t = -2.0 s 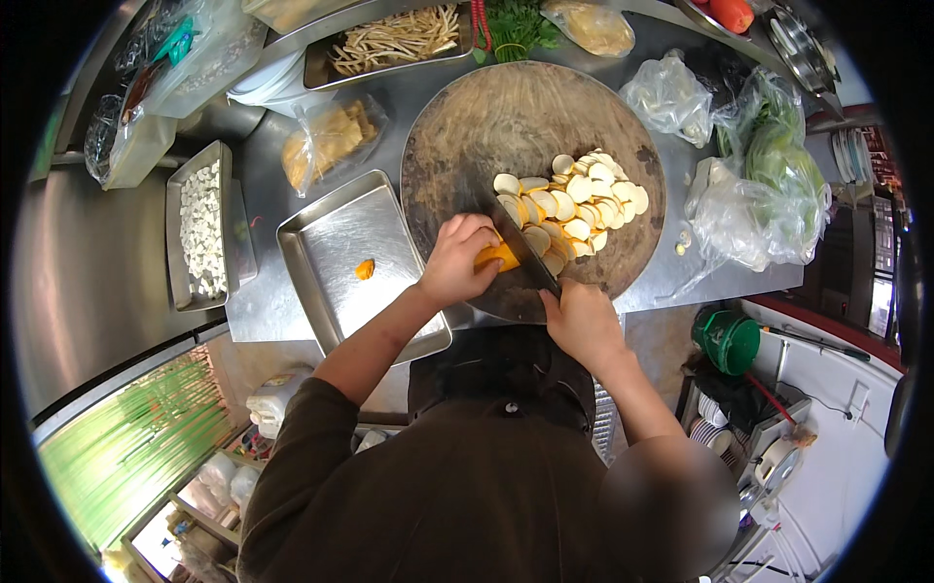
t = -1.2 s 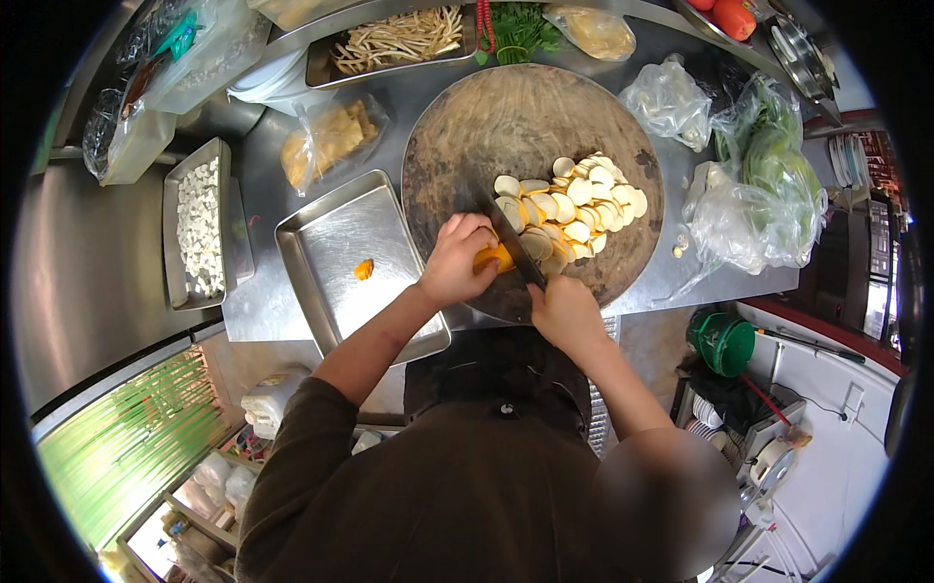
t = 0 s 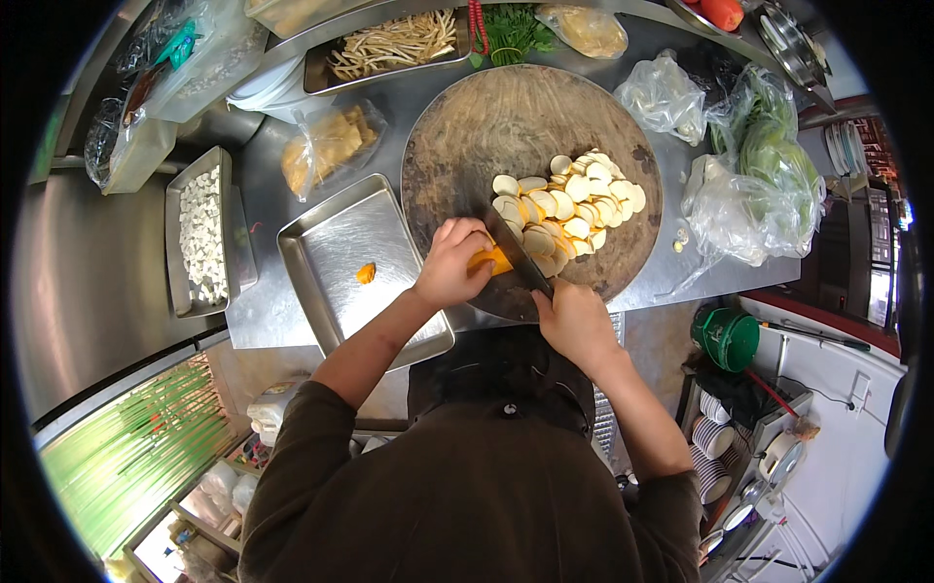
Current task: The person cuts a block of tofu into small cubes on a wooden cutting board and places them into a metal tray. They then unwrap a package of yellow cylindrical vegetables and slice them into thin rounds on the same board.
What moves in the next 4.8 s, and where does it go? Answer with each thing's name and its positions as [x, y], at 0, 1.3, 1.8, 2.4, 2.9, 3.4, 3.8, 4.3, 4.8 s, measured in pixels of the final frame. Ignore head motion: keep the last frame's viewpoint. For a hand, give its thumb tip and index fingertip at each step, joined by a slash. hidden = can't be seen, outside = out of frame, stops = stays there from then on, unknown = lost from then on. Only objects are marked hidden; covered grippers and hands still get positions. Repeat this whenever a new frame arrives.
dark-bladed cleaver: [515, 251] [507, 247] [507, 221] [494, 219] [486, 234] [500, 253] [495, 224] [483, 236] [498, 255]
right hand: [537, 294]/[552, 297] [532, 295]/[549, 300] [529, 276]/[547, 283] [516, 272]/[534, 278] [510, 281]/[528, 287] [524, 298]/[543, 302] [517, 273]/[531, 276] [505, 282]/[523, 290] [520, 301]/[539, 305]

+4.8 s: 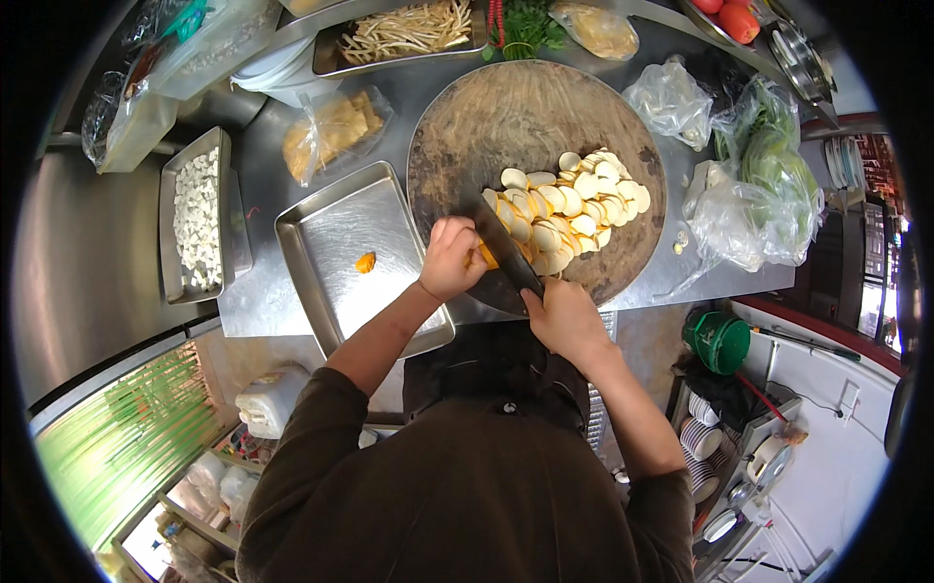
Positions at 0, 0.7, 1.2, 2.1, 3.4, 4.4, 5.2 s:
dark-bladed cleaver: [504, 248] [495, 248] [496, 227] [492, 244] stops

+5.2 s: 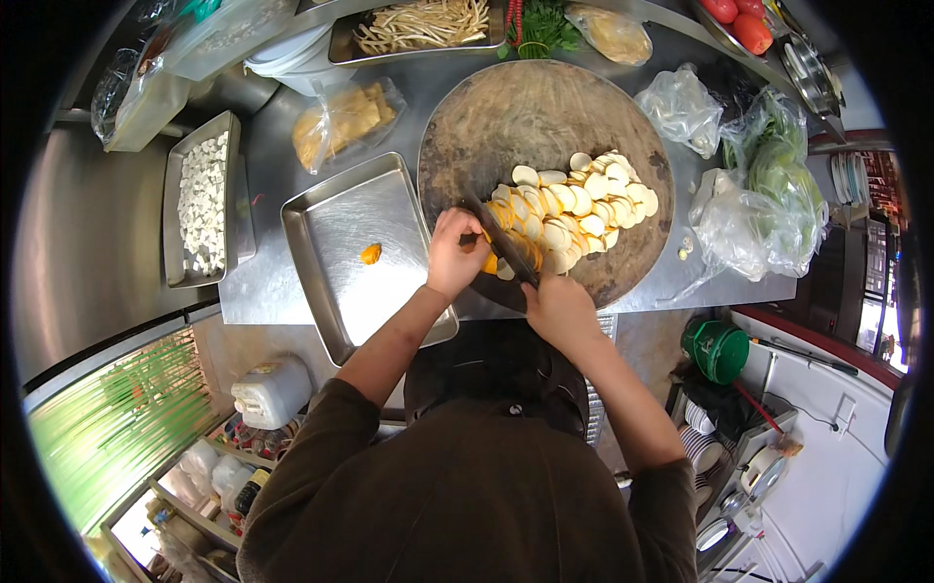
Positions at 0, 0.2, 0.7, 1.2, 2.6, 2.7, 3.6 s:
dark-bladed cleaver: [501, 242] [507, 237] [509, 248] [515, 226] [495, 248] [491, 245] [490, 233]
left hand: [479, 238]/[475, 232] [477, 238]/[474, 234] [480, 237]/[475, 232] [475, 269]/[473, 252] [481, 253]/[479, 248] [482, 253]/[480, 248] [479, 265]/[480, 257]

